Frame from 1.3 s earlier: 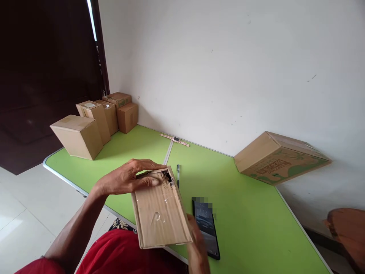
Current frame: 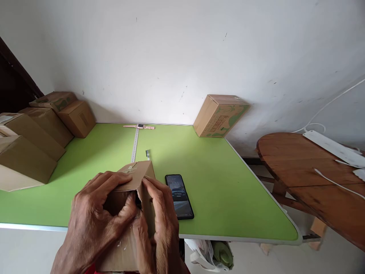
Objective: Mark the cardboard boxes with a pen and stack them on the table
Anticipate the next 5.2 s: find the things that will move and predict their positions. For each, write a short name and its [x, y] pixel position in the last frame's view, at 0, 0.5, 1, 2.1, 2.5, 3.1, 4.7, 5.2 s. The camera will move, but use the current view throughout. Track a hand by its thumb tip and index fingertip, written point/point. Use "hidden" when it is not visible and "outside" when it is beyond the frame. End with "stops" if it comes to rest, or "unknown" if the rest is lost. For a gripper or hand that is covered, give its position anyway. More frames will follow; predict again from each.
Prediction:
black and clear pen: [149, 157] [149, 157] [146, 161] [191, 202] [212, 199] [152, 158] [148, 160] [148, 160]
plain cardboard box with torn corner: [132, 213] [123, 220] [117, 207] [138, 208] [140, 210] [134, 208] [128, 219] [122, 218]
left hand: [129, 192]/[134, 182] [121, 196]/[123, 180] [110, 185]/[111, 162] [139, 186]/[136, 171] [141, 189]/[138, 174] [131, 185]/[130, 174] [134, 193]/[133, 179] [130, 194]/[131, 178]
right hand: [142, 209]/[143, 178] [153, 165]/[155, 174] [156, 149]/[154, 152] [161, 182]/[153, 180] [176, 185]/[171, 189] [150, 165]/[154, 163] unknown

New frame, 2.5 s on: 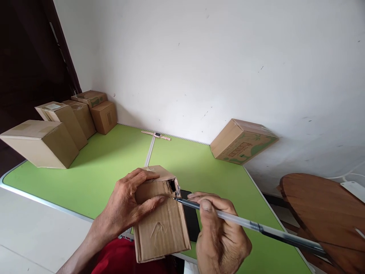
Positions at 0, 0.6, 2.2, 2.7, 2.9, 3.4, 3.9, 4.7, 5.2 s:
black smartphone: [191, 218] [191, 218] hidden hidden hidden [216, 214] [185, 208] [184, 210] [184, 210]
black and clear pen: [248, 224] [166, 167] [162, 168] stops
plain cardboard box with torn corner: [161, 215] [154, 212] [149, 221] [142, 218] [144, 220] [149, 218] [152, 218] [136, 204] [208, 197]
left hand: [163, 195]/[162, 181] [154, 190]/[153, 178] [158, 198]/[157, 184] [153, 197]/[154, 183] [156, 197]/[155, 183] [151, 192]/[147, 180] [153, 195]/[152, 180] [104, 205]/[121, 182] unknown
right hand: [203, 202]/[195, 203] [162, 174]/[165, 173] unknown

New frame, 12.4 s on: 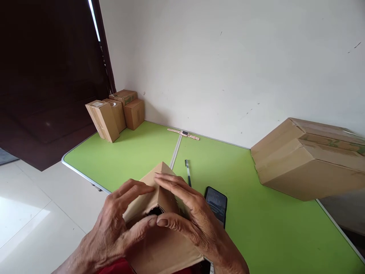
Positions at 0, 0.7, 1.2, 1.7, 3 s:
black and clear pen: [188, 172] [188, 172] [188, 172] [191, 169] [225, 181]
plain cardboard box with round hole: [160, 221] [167, 215] [172, 207] [161, 204] [160, 201]
left hand: [152, 207]/[155, 191] [159, 210]/[168, 180] [164, 184]/[168, 165] [151, 171]/[157, 165] [155, 187]/[158, 162]
right hand: [155, 216]/[153, 177] [167, 203]/[156, 188] [200, 163]/[194, 168] [191, 176]/[193, 182] [180, 174]/[178, 173]

